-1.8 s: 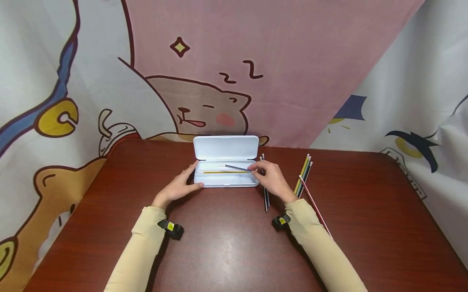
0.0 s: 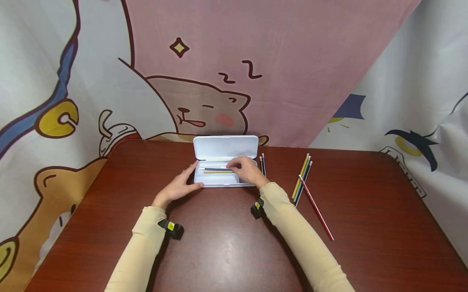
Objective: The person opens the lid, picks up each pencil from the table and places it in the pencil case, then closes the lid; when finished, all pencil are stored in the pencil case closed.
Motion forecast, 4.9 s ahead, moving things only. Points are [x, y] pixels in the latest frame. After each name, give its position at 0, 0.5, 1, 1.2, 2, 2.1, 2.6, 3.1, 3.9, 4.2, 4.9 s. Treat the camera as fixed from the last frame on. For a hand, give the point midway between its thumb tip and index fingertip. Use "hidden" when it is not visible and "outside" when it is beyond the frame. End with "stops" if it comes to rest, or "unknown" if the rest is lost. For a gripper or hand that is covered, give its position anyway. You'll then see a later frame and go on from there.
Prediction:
red pencil: [316, 207] [316, 207] [316, 207] [316, 207] [316, 207] [316, 207] [316, 207] [316, 207] [316, 206] [314, 199] [297, 193]
right hand: [234, 169] [241, 166] [251, 163] [255, 163] [287, 175] [291, 178] [305, 186] [317, 193] [318, 199] [317, 197] [300, 192]

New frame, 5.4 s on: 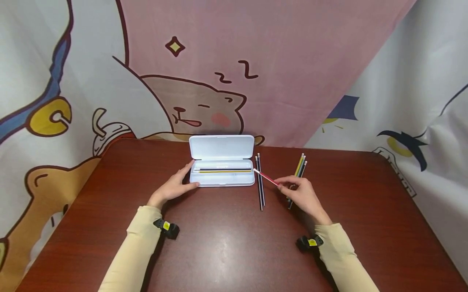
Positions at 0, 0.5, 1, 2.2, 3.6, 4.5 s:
red pencil: [279, 186] [262, 177] [243, 170] [224, 166] stops
right hand: [282, 185] [266, 176] [250, 171] [223, 167] [234, 171] [272, 177]

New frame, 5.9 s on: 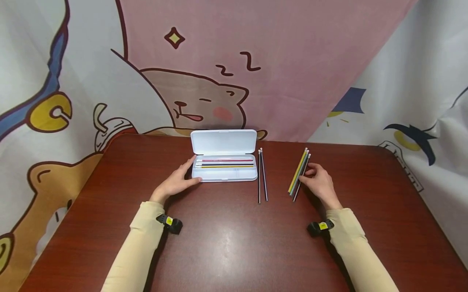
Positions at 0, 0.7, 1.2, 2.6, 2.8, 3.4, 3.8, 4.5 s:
black pencil: [302, 178] [303, 176] [307, 171] [270, 167] [262, 165] [244, 157] [228, 159] [224, 162]
right hand: [310, 171] [310, 168] [314, 168] [276, 168] [270, 166] [251, 158] [236, 160] [230, 164]

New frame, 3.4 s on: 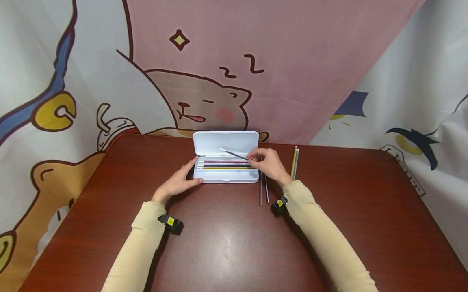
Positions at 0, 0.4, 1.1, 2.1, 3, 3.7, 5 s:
black pencil: [246, 158] [231, 160] [226, 163] stops
right hand: [253, 160] [238, 161] [232, 165] [248, 167] [282, 172] [303, 172] [306, 172]

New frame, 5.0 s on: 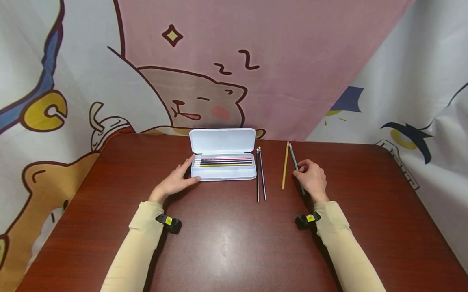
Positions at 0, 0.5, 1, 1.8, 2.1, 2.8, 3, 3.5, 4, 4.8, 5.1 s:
teal pencil: [297, 169] [305, 168] [303, 169] [275, 168] [258, 167] [239, 161] [233, 160] [224, 162] stops
right hand: [303, 169] [314, 170] [312, 171] [286, 173] [271, 171] [250, 162] [245, 161] [233, 162] [235, 161] [249, 167] [260, 170]

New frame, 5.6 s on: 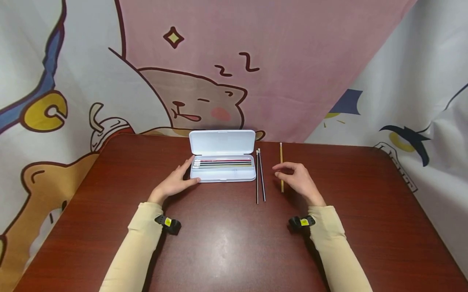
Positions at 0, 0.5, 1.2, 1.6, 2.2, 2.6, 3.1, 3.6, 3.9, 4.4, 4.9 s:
yellow pencil: [282, 167] [282, 167] [282, 168] [281, 167] [289, 168] [288, 167] [270, 169] [249, 164] [238, 164] [228, 164] [222, 164]
right hand: [280, 172] [289, 171] [287, 168] [289, 167] [296, 169] [299, 172] [285, 173] [265, 168] [256, 166] [244, 165] [236, 164]

